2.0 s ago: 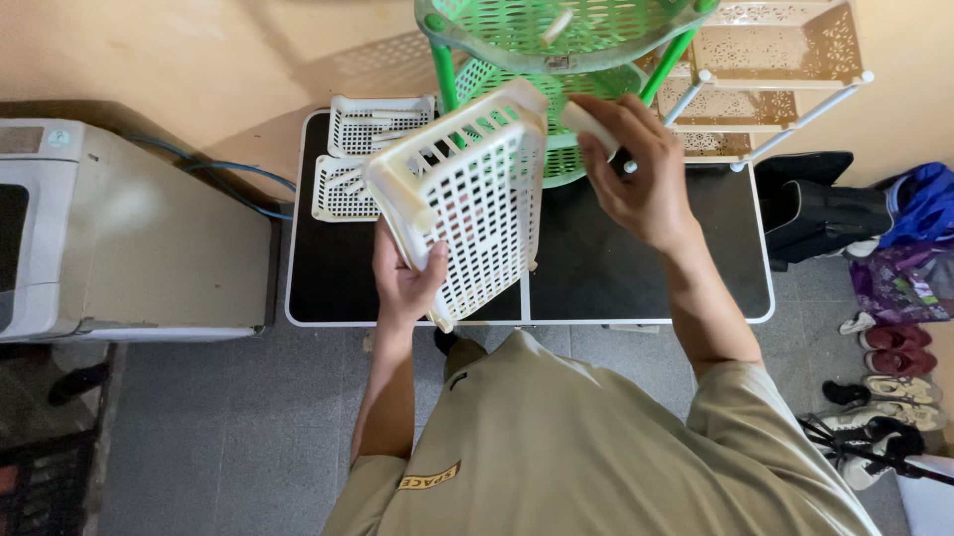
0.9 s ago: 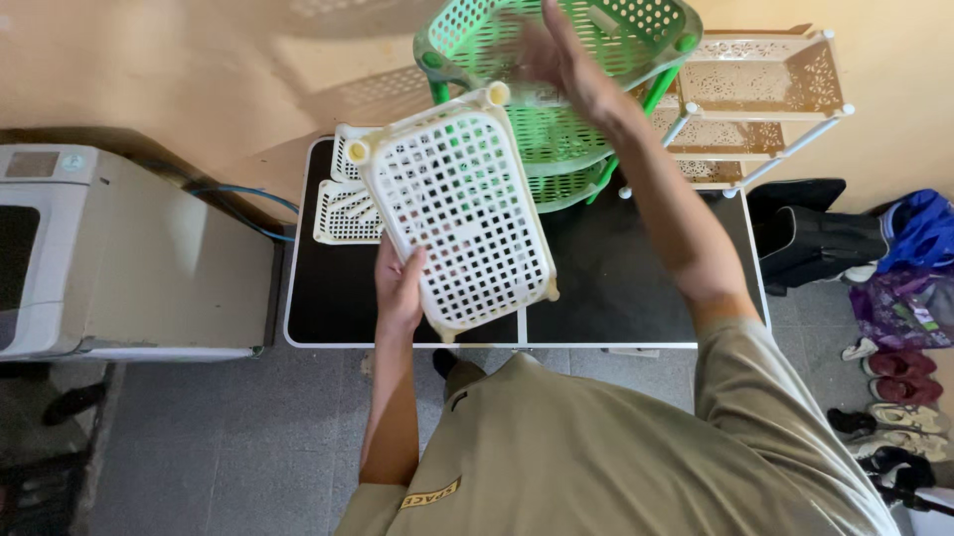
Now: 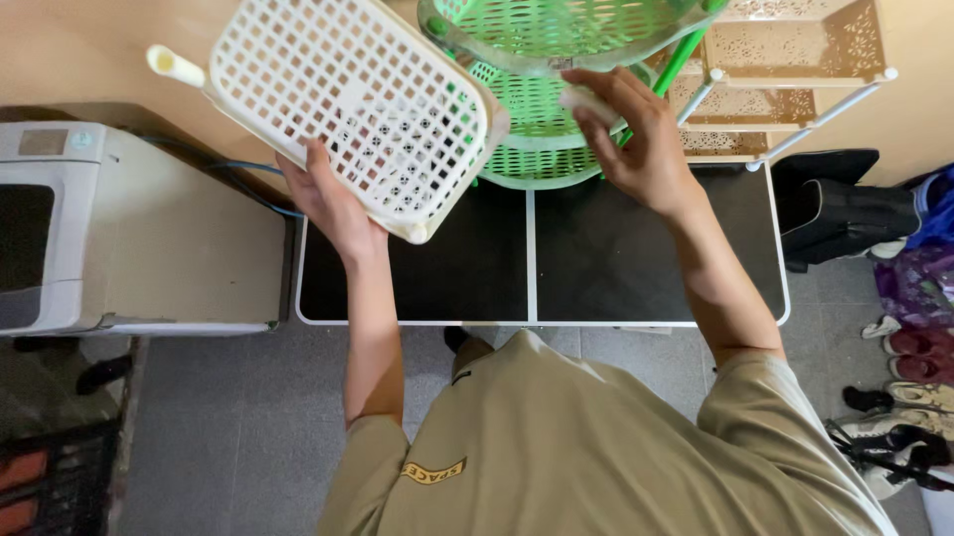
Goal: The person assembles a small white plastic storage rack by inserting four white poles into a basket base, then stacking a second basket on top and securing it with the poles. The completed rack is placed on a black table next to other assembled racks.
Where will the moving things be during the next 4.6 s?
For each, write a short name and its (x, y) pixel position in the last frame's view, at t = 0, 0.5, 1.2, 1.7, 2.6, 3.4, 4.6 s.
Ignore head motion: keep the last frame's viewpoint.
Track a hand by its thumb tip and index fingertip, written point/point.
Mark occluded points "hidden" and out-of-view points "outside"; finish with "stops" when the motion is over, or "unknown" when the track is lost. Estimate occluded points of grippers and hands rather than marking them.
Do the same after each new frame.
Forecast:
white perforated plastic basket: (352, 107) (361, 89) (368, 90) outside outside outside (566, 268)
short white plastic leg: (589, 107) (557, 120) (545, 117) hidden hidden hidden hidden
short white plastic leg: outside outside outside (629, 15) (638, 86) (604, 122) hidden
left hand: (314, 143)/(297, 117) (338, 145)/(304, 121) (343, 153)/(311, 120) (372, 25)/outside outside (527, 16)/outside (545, 312)/(561, 286)
right hand: (576, 112)/(570, 76) (536, 128)/(542, 103) (544, 114)/(504, 99) unknown

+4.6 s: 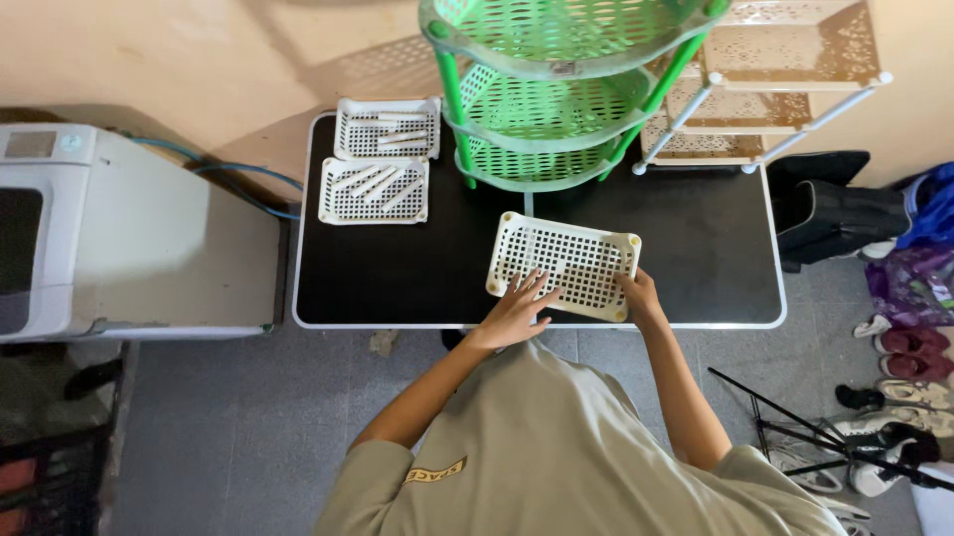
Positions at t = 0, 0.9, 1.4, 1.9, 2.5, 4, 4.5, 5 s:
white perforated plastic basket: (563, 266) (551, 257) (551, 257) (551, 257) (551, 257) (509, 165) (412, 81) (481, 28)
long white plastic pole: hidden hidden hidden hidden hidden (638, 227) (636, 196) (651, 150)
left hand: (543, 311)/(559, 285) (400, 218)/(363, 181) (408, 217)/(375, 173) (399, 205)/(390, 185) (518, 238)/(526, 211) (535, 279)/(490, 221) (412, 164)/(378, 125) (430, 69)/(411, 22)
right hand: (611, 267)/(606, 263) (623, 236)/(639, 241) (631, 287)/(637, 289) (628, 280)/(626, 278) (559, 211)/(542, 207) (609, 233)/(606, 218) (662, 184)/(634, 171) (687, 144)/(660, 114)

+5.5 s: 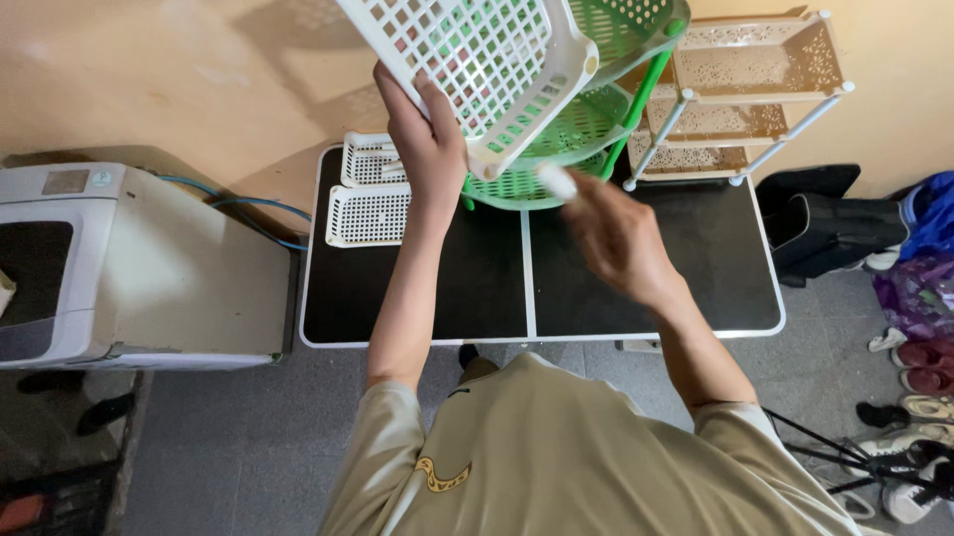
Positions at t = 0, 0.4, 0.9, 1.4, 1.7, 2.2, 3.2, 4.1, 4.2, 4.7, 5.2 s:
white perforated plastic basket: (474, 63) (488, 53) (506, 54) (539, 65) (513, 72) (573, 72) (464, 82) (363, 57) (382, 60) (494, 68) (511, 59)
long white plastic pole: (563, 186) (529, 187) (519, 196) (519, 209) (518, 203) (520, 215) (520, 205) (520, 218) (521, 213) (520, 200) (513, 177)
left hand: (425, 83)/(405, 43) (451, 77)/(427, 41) (464, 90)/(440, 49) (488, 108)/(471, 63) (473, 90)/(464, 70) (501, 112)/(498, 95) (462, 138)/(481, 138) (411, 132)/(417, 101) (421, 134)/(427, 104) (459, 127)/(473, 119) (479, 112)/(474, 96)
right hand: (572, 211)/(572, 171) (523, 196)/(528, 175) (511, 201)/(523, 186) (506, 212)/(515, 198) (510, 215)/(517, 194) (502, 215)/(509, 194) (531, 220)/(514, 202) (531, 234)/(523, 210) (529, 229)/(524, 207) (518, 210)/(517, 195) (522, 185)/(503, 187)

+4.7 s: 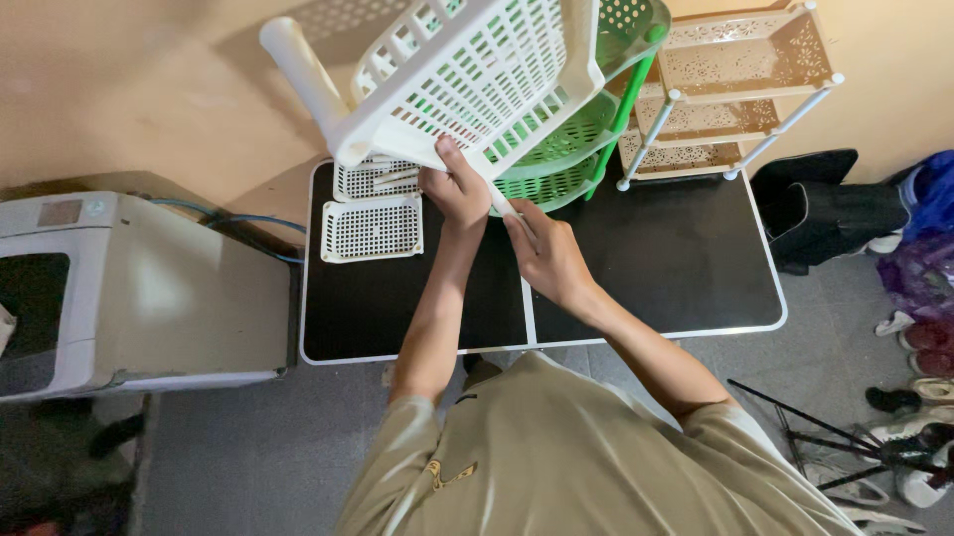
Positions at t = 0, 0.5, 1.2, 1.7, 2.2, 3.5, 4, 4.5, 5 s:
white perforated plastic basket: (480, 82) (493, 73) (434, 116) (418, 122) (373, 113) (289, 132) (413, 157) (520, 186) (524, 187)
long white plastic pole: (510, 213) (502, 190) (486, 209) (485, 232) (489, 209) (400, 285) (469, 329) (572, 338) (561, 340)
long white plastic pole: hidden hidden (506, 60) (506, 60) (506, 60) (506, 60) (489, 9) (481, 89) (490, 134)
left hand: (445, 144)/(460, 134) (464, 129)/(459, 113) (376, 177)/(393, 199) (430, 182)/(409, 160) (408, 181)/(412, 183) (365, 234)/(349, 206) (428, 265)/(433, 233) (501, 272)/(509, 251) (496, 273)/(500, 256)
right hand: (509, 222)/(506, 208) (511, 197)/(493, 200) (475, 208)/(462, 228) (491, 246)/(455, 227) (487, 229)/(521, 209) (563, 40)/(544, 27) (533, 25)/(530, 12) (539, 126)/(562, 79) (552, 143)/(578, 103)

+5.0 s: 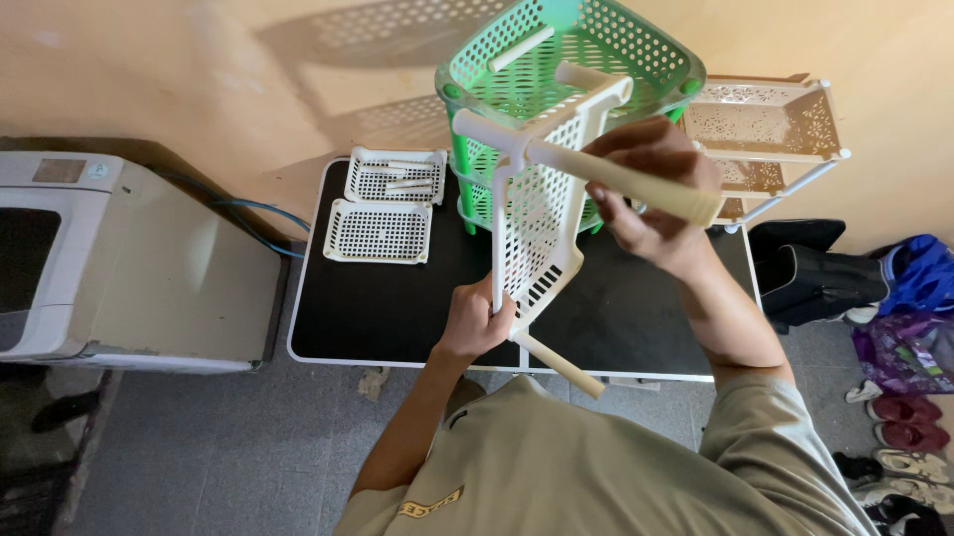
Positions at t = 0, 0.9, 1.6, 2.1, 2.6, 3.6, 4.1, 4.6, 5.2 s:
white perforated plastic basket: (544, 211) (546, 222) (544, 192) (552, 184) (531, 175) (527, 186) (498, 184) (366, 186) (384, 197)
long white plastic pole: (562, 366) (554, 353) (525, 342) (497, 333) (489, 323) (469, 310) (457, 309) (431, 308) (443, 348)
long white plastic pole: (623, 180) (673, 256) (600, 281) (601, 291) (576, 264) (536, 267) (508, 267) (380, 191) (230, 204)
long white plastic pole: (522, 48) (522, 48) (522, 48) (522, 48) (522, 48) (522, 48) (522, 48) (522, 48) (492, 55)
left hand: (506, 292)/(511, 276) (508, 280)/(514, 248) (512, 214)/(506, 166) (495, 231)/(518, 174) (477, 220)/(487, 169) (512, 206)/(479, 168) (480, 221)/(433, 169) (343, 209)/(339, 196) (346, 205)/(330, 182)
right hand: (594, 177)/(627, 144) (616, 187)/(562, 135) (551, 211)/(580, 206) (559, 243)/(567, 242) (545, 259)/(531, 232) (531, 278)/(549, 291) (526, 268)/(532, 303) (547, 68)/(533, 81) (524, 58)/(508, 41)

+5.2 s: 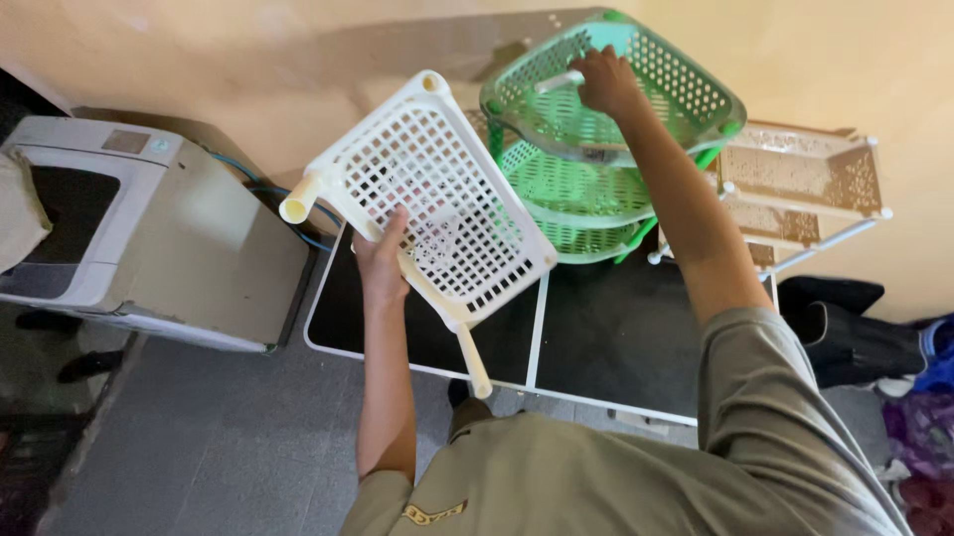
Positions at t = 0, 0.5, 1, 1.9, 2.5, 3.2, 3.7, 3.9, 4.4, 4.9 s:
white perforated plastic basket: (435, 205) (473, 187) (528, 203) (543, 213) (608, 257) (654, 241) (630, 210) (673, 251) (594, 206) (533, 148)
long white plastic pole: (473, 360) (499, 350) (529, 363) (535, 328) (656, 368) (658, 298) (660, 237) (717, 292) (653, 215) (603, 152)
long white plastic pole: (303, 198) (341, 194) (424, 220) (489, 321) (520, 356) (534, 367) (551, 362) (541, 379) (529, 357) hidden
long white plastic pole: (560, 80) (740, 76) (810, 208) (828, 265) (742, 271) (701, 339) (675, 376) (627, 402) (593, 382) (549, 340)
left hand: (400, 209)/(386, 185) (441, 195)/(425, 160) (497, 210)/(481, 174) (507, 232)/(501, 213) (464, 215)/(470, 186) (590, 257)/(554, 159) (585, 291)/(553, 221) (577, 315)/(534, 244) (519, 304)/(466, 248) (470, 247)/(391, 204)
right hand: (585, 84)/(572, 66) (703, 87)/(704, 66) (677, 166)/(716, 144) (704, 212)/(675, 159) (662, 234)/(659, 177) (602, 297)/(620, 269) (604, 346)/(596, 309) (569, 384)/(568, 341) (545, 357)/(526, 330) (539, 429)/(497, 348)

